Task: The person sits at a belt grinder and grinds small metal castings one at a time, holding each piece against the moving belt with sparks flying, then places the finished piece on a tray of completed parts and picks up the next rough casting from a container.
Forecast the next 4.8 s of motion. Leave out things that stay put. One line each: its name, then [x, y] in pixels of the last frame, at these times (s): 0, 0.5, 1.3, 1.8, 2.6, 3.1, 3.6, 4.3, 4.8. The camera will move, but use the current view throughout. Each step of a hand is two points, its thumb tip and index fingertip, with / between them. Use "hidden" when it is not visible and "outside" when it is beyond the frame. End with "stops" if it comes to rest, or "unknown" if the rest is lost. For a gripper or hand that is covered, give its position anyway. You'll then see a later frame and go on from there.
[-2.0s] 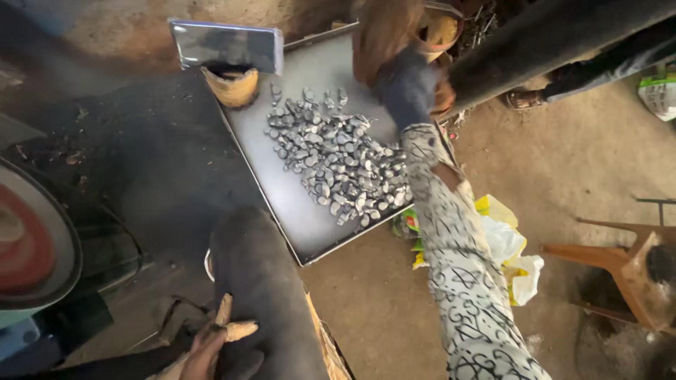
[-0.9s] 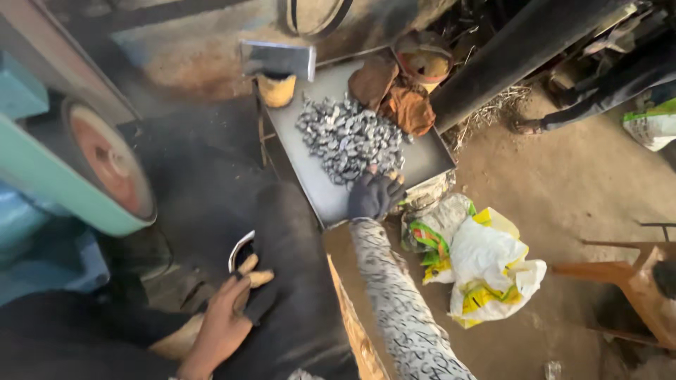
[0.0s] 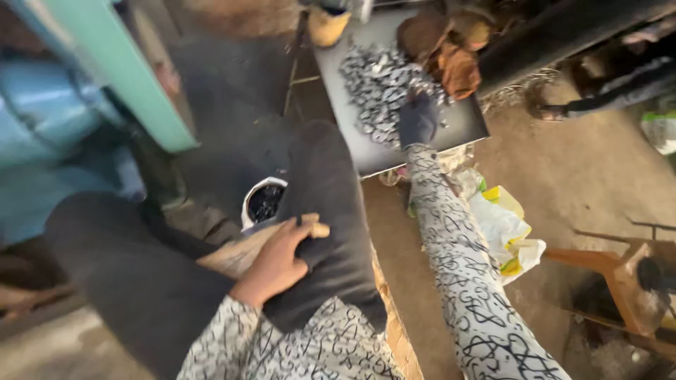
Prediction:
small metal casting: hidden [209, 177] [199, 154] [209, 177] [212, 167] [209, 142] [205, 157] hidden hidden
left hand: [301, 261]/[321, 229] [199, 179]/[199, 167] [188, 161]/[195, 147] [193, 174]/[202, 169] [205, 173]/[205, 161] [205, 166]/[206, 148] [206, 172]/[209, 157] [265, 219]/[266, 192] [273, 199]/[279, 183]
right hand: [410, 88]/[418, 90] [218, 175]/[212, 173] [211, 152]/[205, 158] [207, 181]/[206, 178] [220, 168]/[220, 169] [219, 136]/[218, 139] [222, 174]/[225, 172] [308, 95]/[313, 88] [332, 44]/[346, 34]

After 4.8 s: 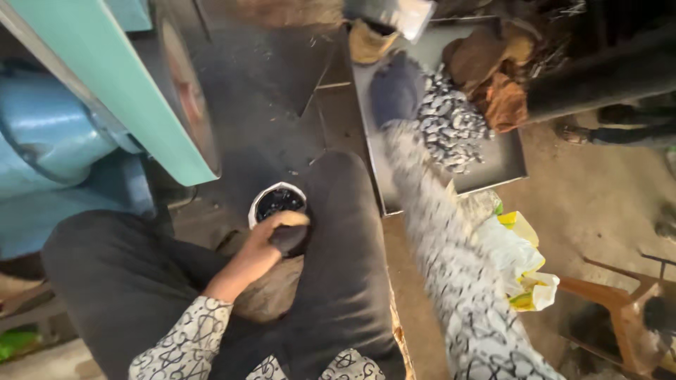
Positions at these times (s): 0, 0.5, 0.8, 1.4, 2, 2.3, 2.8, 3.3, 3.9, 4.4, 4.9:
small metal casting: hidden [224, 215] [218, 186] [236, 192] [245, 173] [230, 201] [236, 175] [218, 179] hidden hidden hidden
left hand: [293, 237]/[302, 218] [207, 211]/[213, 200] [209, 194]/[221, 188] [216, 208]/[222, 196] [239, 201]/[238, 175] [219, 199]/[221, 186] [227, 200]/[233, 175] [222, 190]/[226, 182] [294, 251]/[308, 224] [215, 211]/[218, 201] [214, 200]/[203, 192]
right hand: [375, 68]/[392, 58] [233, 214]/[229, 216] [230, 195]/[224, 203] [240, 210]/[242, 188] [253, 173]/[249, 177] [227, 211]/[232, 198] [249, 177]/[244, 179] [229, 196]/[235, 194] [380, 93]/[387, 83] [235, 233]/[238, 224] [226, 215]/[225, 222]

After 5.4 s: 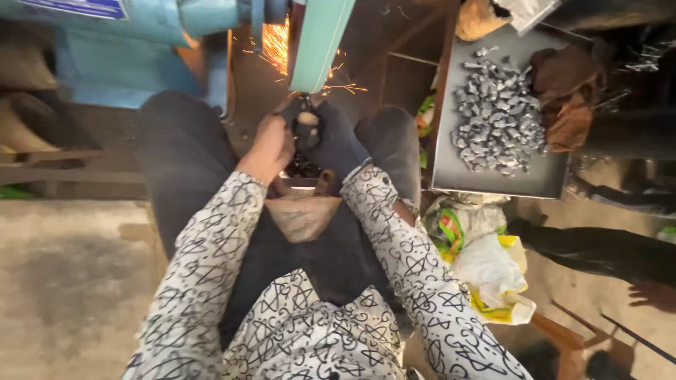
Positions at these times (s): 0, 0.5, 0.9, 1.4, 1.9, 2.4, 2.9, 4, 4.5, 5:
small metal casting: [305, 99] [302, 124] [325, 106] [308, 124] [320, 98] [304, 98] hidden hidden hidden hidden
small metal casting: hidden hidden hidden hidden hidden hidden hidden [303, 124] [308, 98] [305, 125]
left hand: [300, 102]/[313, 94] [283, 123]/[287, 103] [316, 123]/[323, 103] [298, 117]/[306, 115] [307, 119]/[314, 99] [303, 113]/[310, 101] [350, 208]/[362, 190] [293, 119]/[296, 111] [296, 114]/[304, 93] [289, 120]/[297, 109]
right hand: [306, 108]/[300, 111] [307, 124]/[302, 127] [335, 105]/[327, 112] [316, 123]/[309, 136] [334, 91]/[326, 94] [313, 117]/[316, 125] [456, 97]/[461, 81] [303, 138]/[298, 145] [318, 100]/[309, 103] [305, 128]/[303, 123]

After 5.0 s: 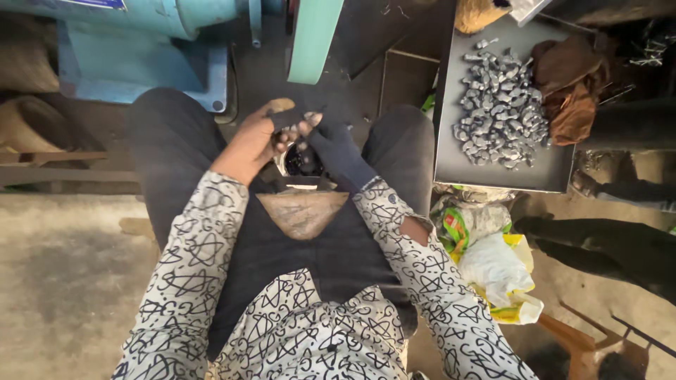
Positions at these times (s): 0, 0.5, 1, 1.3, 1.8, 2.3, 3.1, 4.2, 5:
small metal casting: [303, 119] [321, 107] [318, 90] [317, 104] [314, 98] hidden hidden hidden hidden
small metal casting: hidden hidden hidden hidden hidden hidden [309, 93] [330, 93] [307, 102]
left hand: [287, 114]/[295, 103] [314, 110]/[317, 95] [305, 104]/[314, 91] [313, 116]/[318, 95] [314, 114]/[319, 102] [338, 177]/[351, 155] [300, 103]/[312, 100] [321, 113]/[328, 97] [291, 110]/[297, 97]
right hand: [303, 122]/[301, 117] [332, 106]/[324, 110] [328, 88]/[322, 92] [322, 119]/[321, 117] [321, 121]/[319, 106] [466, 100]/[469, 96] [318, 108]/[311, 110] [336, 96]/[328, 100] [311, 107]/[313, 100]

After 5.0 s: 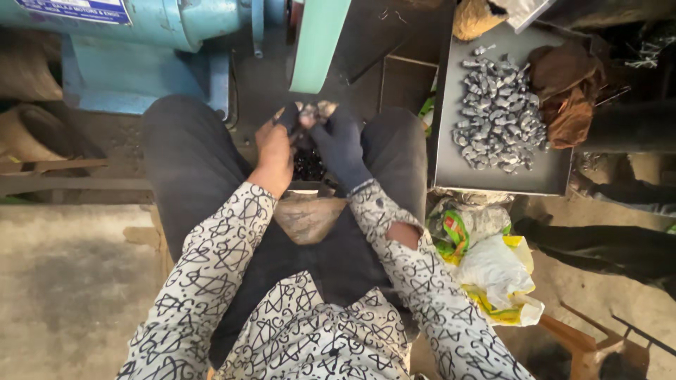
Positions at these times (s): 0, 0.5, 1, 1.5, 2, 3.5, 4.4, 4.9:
small metal casting: [306, 110] [328, 106] [308, 100] hidden hidden hidden hidden hidden
small metal casting: hidden hidden hidden hidden [327, 123] [314, 97] [316, 99] [306, 98]
left hand: [290, 118]/[296, 105] [313, 125]/[322, 102] [303, 110]/[313, 104] [317, 166]/[326, 132] [315, 142]/[321, 114] [313, 119]/[319, 103] [309, 113]/[317, 96] [305, 109]/[313, 102]
right hand: [311, 115]/[313, 108] [339, 108]/[333, 108] [313, 119]/[310, 122] [444, 88]/[453, 76] [341, 126]/[347, 121] [319, 102]/[318, 103] [325, 92]/[318, 92] [307, 119]/[303, 125]

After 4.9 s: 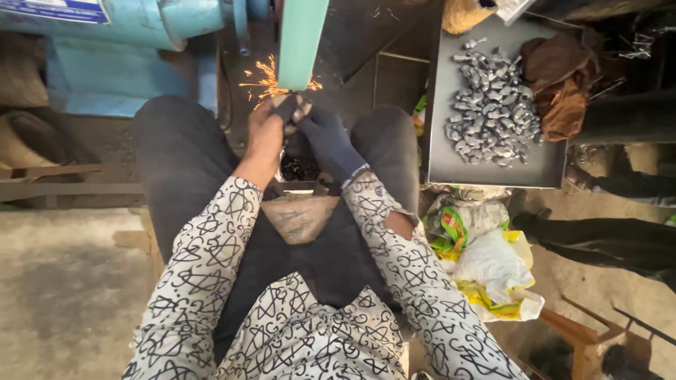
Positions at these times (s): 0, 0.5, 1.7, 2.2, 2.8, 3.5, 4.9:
small metal casting: hidden hidden [295, 98] [293, 112] [309, 97] [306, 97] hidden
left hand: [295, 107]/[303, 100] [320, 175]/[332, 148] [284, 118]/[296, 100] [286, 124]/[293, 112] [303, 119]/[310, 98] [293, 108]/[301, 96] [301, 171]/[314, 147]
right hand: [298, 117]/[294, 123] [432, 92]/[447, 79] [303, 109]/[300, 116] [301, 128]/[306, 110] [319, 97]/[316, 98] [315, 89]/[311, 94] [427, 77]/[424, 78]

